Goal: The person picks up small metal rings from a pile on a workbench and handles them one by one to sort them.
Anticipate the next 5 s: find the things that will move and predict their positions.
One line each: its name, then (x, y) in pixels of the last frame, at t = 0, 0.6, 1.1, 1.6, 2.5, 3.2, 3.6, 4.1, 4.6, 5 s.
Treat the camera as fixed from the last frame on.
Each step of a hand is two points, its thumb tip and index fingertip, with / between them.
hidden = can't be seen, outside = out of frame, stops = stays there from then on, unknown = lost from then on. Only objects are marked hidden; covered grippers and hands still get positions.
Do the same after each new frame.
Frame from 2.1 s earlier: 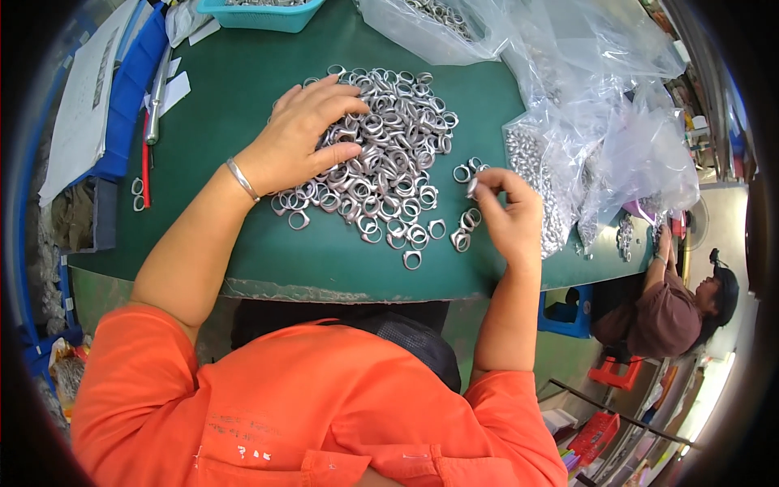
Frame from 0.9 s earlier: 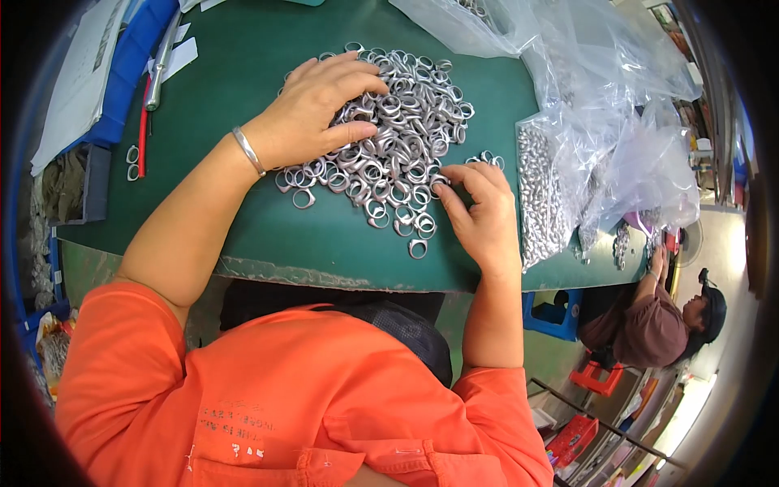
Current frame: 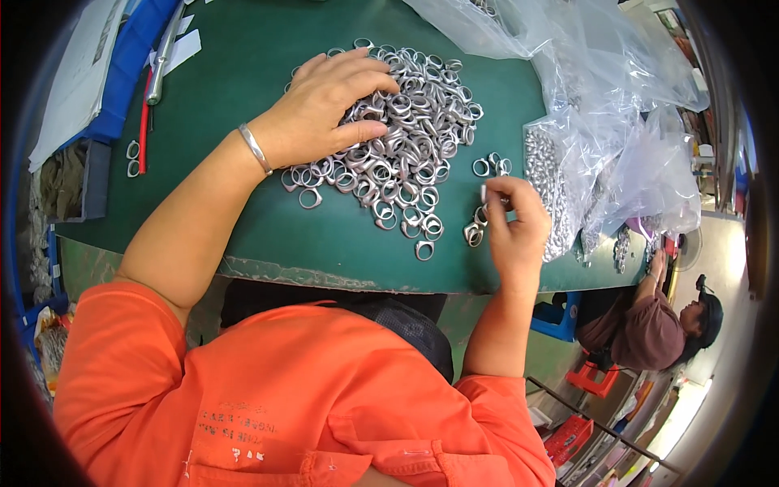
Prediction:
silver metal ring: hidden hidden hidden hidden hidden hidden (443, 147) (492, 176) hidden hidden
right hand: (491, 192)/(491, 186) (462, 186)/(467, 181) (442, 167)/(447, 159) (461, 174)/(468, 163) (459, 149)/(459, 140) (466, 147)/(466, 136) (454, 146)/(455, 137) (498, 177)/(488, 167) (467, 154)/(464, 143) (482, 176)/(472, 160)

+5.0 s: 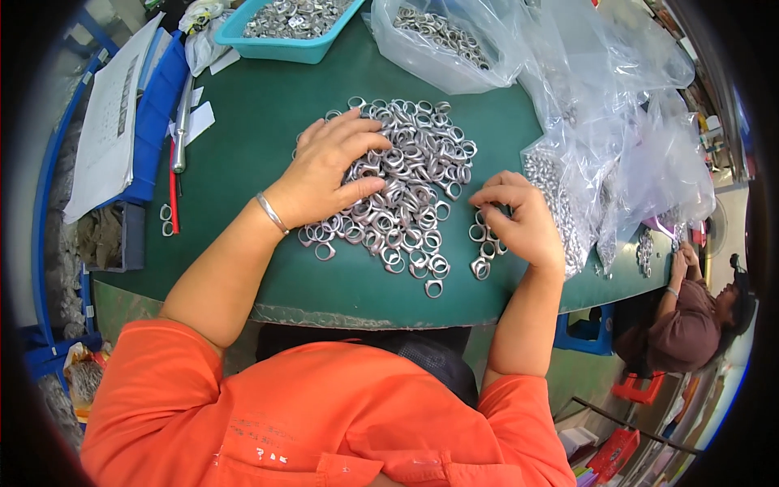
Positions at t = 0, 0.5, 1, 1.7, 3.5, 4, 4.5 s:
right hand: (487, 209)/(474, 196) (474, 202)/(479, 189) (495, 179)/(486, 170) (465, 185)/(467, 175) (474, 197)/(470, 186) (455, 204)/(453, 193) (504, 207)/(498, 196)

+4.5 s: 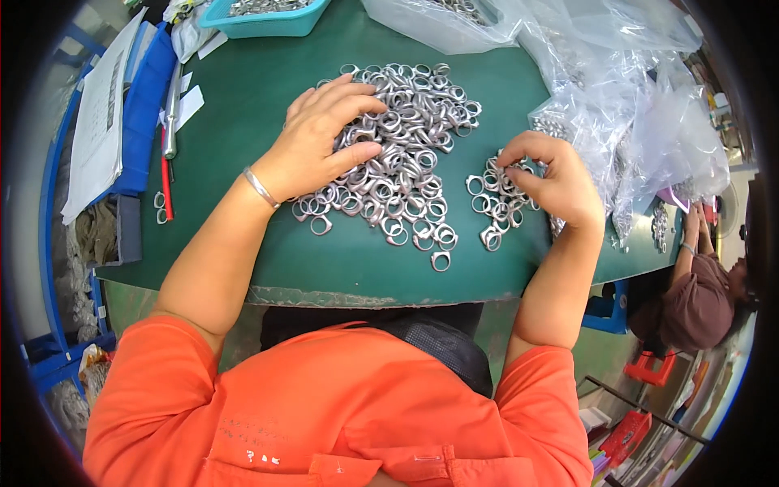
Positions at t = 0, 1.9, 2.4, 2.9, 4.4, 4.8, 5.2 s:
right hand: (511, 172)/(503, 161) (452, 168)/(450, 156) (476, 168)/(466, 161) (457, 174)/(457, 169) (463, 193)/(461, 180) (455, 197)/(447, 186) (455, 204)/(449, 196)

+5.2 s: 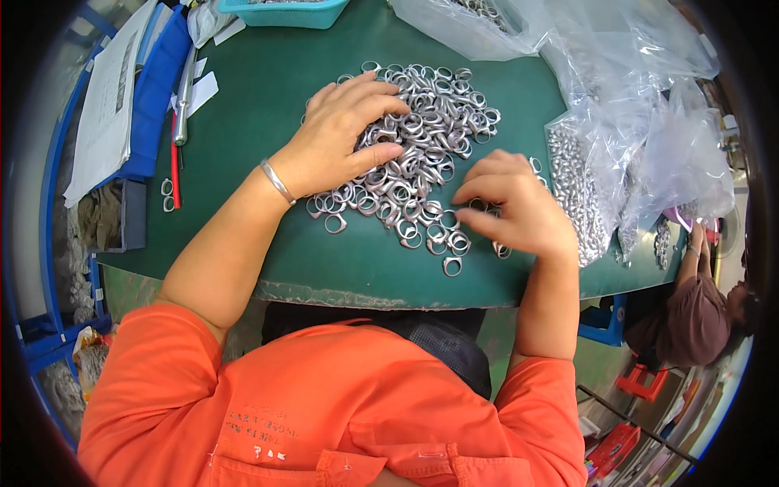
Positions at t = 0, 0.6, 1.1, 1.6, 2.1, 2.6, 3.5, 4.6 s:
silver metal ring: (449, 219) (479, 207) hidden hidden hidden hidden hidden hidden
right hand: (472, 210)/(467, 202) (487, 199)/(480, 192) (465, 220)/(465, 213) (467, 246)/(470, 234) (472, 245)/(471, 234) (490, 224)/(495, 216) (470, 241)/(467, 231) (454, 224)/(451, 211)

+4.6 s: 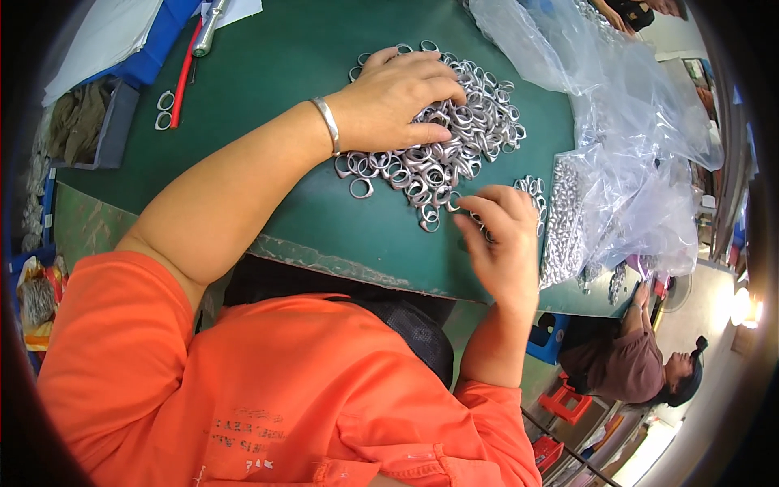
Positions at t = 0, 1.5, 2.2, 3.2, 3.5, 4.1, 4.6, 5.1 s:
silver metal ring: hidden hidden hidden hidden hidden hidden (497, 151) (516, 186)
right hand: (463, 219)/(466, 206) (496, 199)/(496, 191) (500, 194)/(511, 170) (512, 186)/(510, 174) (508, 174)/(508, 166) (488, 172)/(494, 168) (503, 156)/(512, 155) (519, 188)/(518, 176)

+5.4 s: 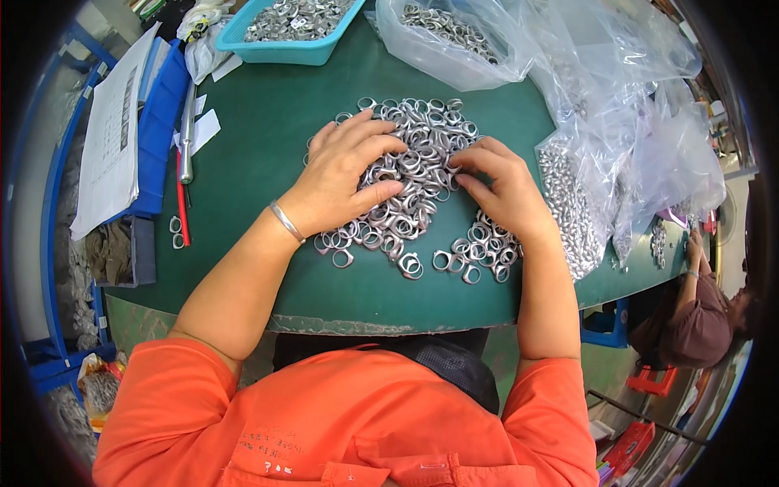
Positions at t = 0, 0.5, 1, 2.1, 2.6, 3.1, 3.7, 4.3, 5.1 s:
silver metal ring: hidden hidden hidden hidden (473, 159) (472, 200) hidden hidden hidden
silver metal ring: hidden hidden hidden hidden hidden (409, 193) (406, 182) (425, 198) hidden
right hand: (468, 179)/(460, 167) (477, 175)/(470, 168) (468, 191)/(471, 178) (464, 163)/(465, 152) (479, 161)/(478, 151) (478, 197)/(473, 186) (443, 206)/(442, 194) (436, 215)/(437, 194) (442, 220)/(445, 209)

